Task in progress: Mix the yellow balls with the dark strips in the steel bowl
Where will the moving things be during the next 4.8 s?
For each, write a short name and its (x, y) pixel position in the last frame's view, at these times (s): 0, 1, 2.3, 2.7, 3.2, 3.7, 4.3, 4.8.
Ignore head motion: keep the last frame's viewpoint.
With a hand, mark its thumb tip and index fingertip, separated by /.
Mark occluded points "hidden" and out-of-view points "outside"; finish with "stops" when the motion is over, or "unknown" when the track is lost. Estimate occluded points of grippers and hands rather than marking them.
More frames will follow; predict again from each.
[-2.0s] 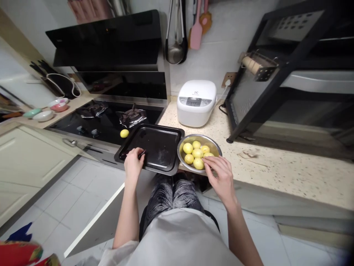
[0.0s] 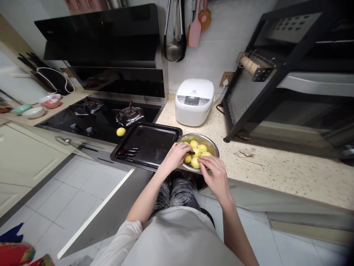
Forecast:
dark strip: hidden hidden (206, 157) (197, 144) (193, 145) stops
dark strip: hidden hidden hidden hidden hidden hidden (153, 148) (187, 159)
left hand: (189, 153)/(194, 154) (136, 152)/(140, 148) (192, 168)/(199, 163) (180, 167)/(190, 165) (175, 164)/(183, 162) (134, 150)/(139, 146) (155, 148)/(157, 148) (192, 163)/(191, 153)
right hand: (201, 163)/(196, 161) (199, 164)/(195, 162) (206, 158)/(204, 155) (195, 144)/(194, 144) (196, 144)/(193, 144) (197, 151)/(195, 147) (193, 160)/(188, 157) (195, 164)/(188, 161)

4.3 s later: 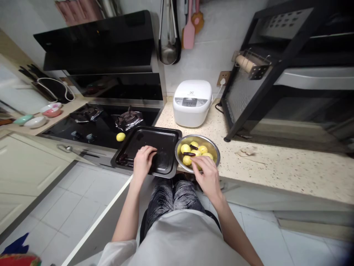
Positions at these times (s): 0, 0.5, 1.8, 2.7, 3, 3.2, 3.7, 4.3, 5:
dark strip: (153, 152) (188, 162) (199, 147) stops
dark strip: hidden hidden hidden hidden (150, 154) (177, 162) (207, 153) (204, 150) (202, 150)
left hand: (155, 152)/(157, 152) (193, 165)/(191, 156) (145, 158)/(151, 153) (130, 159)/(138, 157) (149, 154)/(155, 153) (171, 164)/(177, 161) (178, 168)/(185, 163) (175, 167)/(181, 161) (134, 163)/(141, 162)
right hand: (194, 162)/(189, 160) (195, 167)/(189, 163) (202, 158)/(201, 156) (200, 159)/(198, 159) (189, 165)/(186, 164) (183, 167)/(181, 161) (207, 157)/(205, 154) (205, 155)/(203, 154) (203, 146)/(197, 146)

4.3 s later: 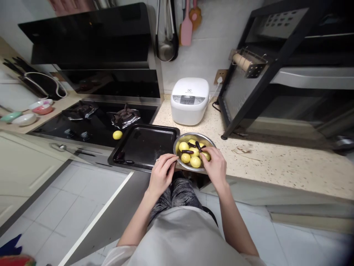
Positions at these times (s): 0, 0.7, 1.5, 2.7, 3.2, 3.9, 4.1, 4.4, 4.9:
dark strip: hidden hidden hidden (138, 159) (203, 154) (201, 156) stops
left hand: (174, 165)/(180, 159) (132, 161)/(139, 160) (125, 162)/(134, 160) (124, 157)/(132, 151) (143, 158)/(149, 152) (120, 157)/(127, 151) (115, 158)/(122, 153) (119, 157)/(123, 153) (139, 150)/(140, 150)
right hand: (203, 153)/(201, 152) (202, 144)/(195, 144) (203, 143)/(196, 142) (140, 162)/(138, 160) (204, 155)/(204, 155) (199, 158)/(199, 157) (185, 162)/(182, 162) (142, 161)/(137, 160) (156, 163)/(151, 161)

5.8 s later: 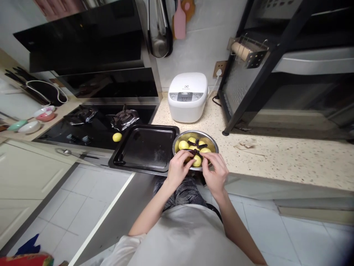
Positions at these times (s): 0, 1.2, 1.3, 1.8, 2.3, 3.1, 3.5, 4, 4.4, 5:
dark strip: hidden (123, 160) (134, 156) (189, 146) stops
dark strip: hidden hidden hidden hidden hidden (125, 155) (181, 159) (203, 150) stops
left hand: (195, 160)/(195, 159) (125, 160)/(126, 161) (136, 154)/(136, 155) (189, 147)/(191, 147) (167, 145)/(170, 143) (127, 155)/(127, 154) (180, 162)/(183, 159) (180, 165)/(185, 161) (178, 166)/(183, 162) (179, 169)/(183, 165)
right hand: (207, 158)/(198, 155) (207, 159)/(201, 157) (209, 159)/(202, 157) (212, 160)/(205, 158) (213, 159)/(205, 157) (212, 159)/(205, 157) (195, 164)/(190, 159) (209, 154)/(207, 152) (207, 153)/(205, 151) (217, 155)/(213, 154)

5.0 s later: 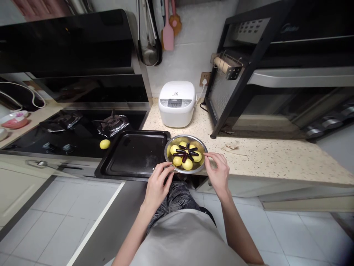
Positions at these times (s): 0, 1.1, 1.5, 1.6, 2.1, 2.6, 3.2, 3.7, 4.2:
left hand: (172, 173)/(176, 169) (185, 164)/(186, 148) (183, 163)/(188, 148) (182, 158)/(187, 148) (176, 154)/(182, 151) (179, 148)/(181, 146) (163, 140)/(164, 140) (119, 157)/(119, 156) (117, 163)/(117, 160)
right hand: (207, 157)/(203, 157) (189, 161)/(183, 145) (190, 161)/(184, 148) (190, 160)/(185, 149) (189, 157)/(188, 155) (190, 151)/(187, 149) (183, 152)/(180, 152) (180, 162)/(179, 157) (181, 162)/(180, 158)

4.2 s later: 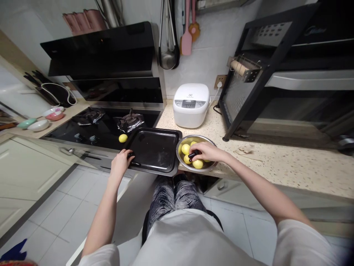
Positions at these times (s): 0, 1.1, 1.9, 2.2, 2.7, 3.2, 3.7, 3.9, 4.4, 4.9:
steel bowl: (197, 153) (197, 153) (197, 153) (197, 153) (197, 153) (197, 153) (195, 147) (185, 140) (164, 134) (164, 130)
yellow ball: (198, 163) (198, 163) (198, 163) (198, 163) (198, 163) (198, 163) (197, 157) (189, 149) hidden hidden
yellow ball: (188, 159) (188, 159) (188, 159) (188, 159) (188, 159) (188, 159) (187, 154) (181, 148) hidden hidden
yellow ball: (186, 149) (186, 149) (186, 149) (186, 149) (186, 149) (186, 149) (184, 145) (177, 140) hidden hidden
yellow ball: (194, 144) (194, 144) (194, 144) (194, 144) (194, 144) (194, 144) (193, 139) (184, 131) hidden hidden
yellow ball: (196, 153) (196, 153) (196, 153) (196, 153) (196, 153) (196, 153) (194, 147) (186, 140) hidden hidden
yellow ball: hidden (203, 149) (203, 149) (203, 149) (203, 149) (203, 149) (201, 140) (192, 131) hidden hidden
yellow ball: hidden (207, 157) (207, 157) (207, 157) (207, 157) (207, 157) (205, 148) (195, 137) hidden hidden
left hand: (133, 156)/(132, 153) (136, 161)/(120, 144) (152, 158)/(152, 145) (147, 153)/(151, 149) (150, 146)/(154, 142) (159, 135)/(163, 134) (134, 148)/(136, 147) (159, 143)/(157, 134) (174, 136)/(164, 125) (171, 141)/(164, 131)
right hand: (192, 161)/(191, 156) (129, 160)/(125, 156) (192, 152)/(187, 149) (208, 157)/(203, 154) (215, 154)/(217, 147) (210, 155)/(211, 160) (211, 148)/(210, 154) (201, 137)/(199, 141) (174, 134)/(174, 124) (173, 138)/(165, 125)

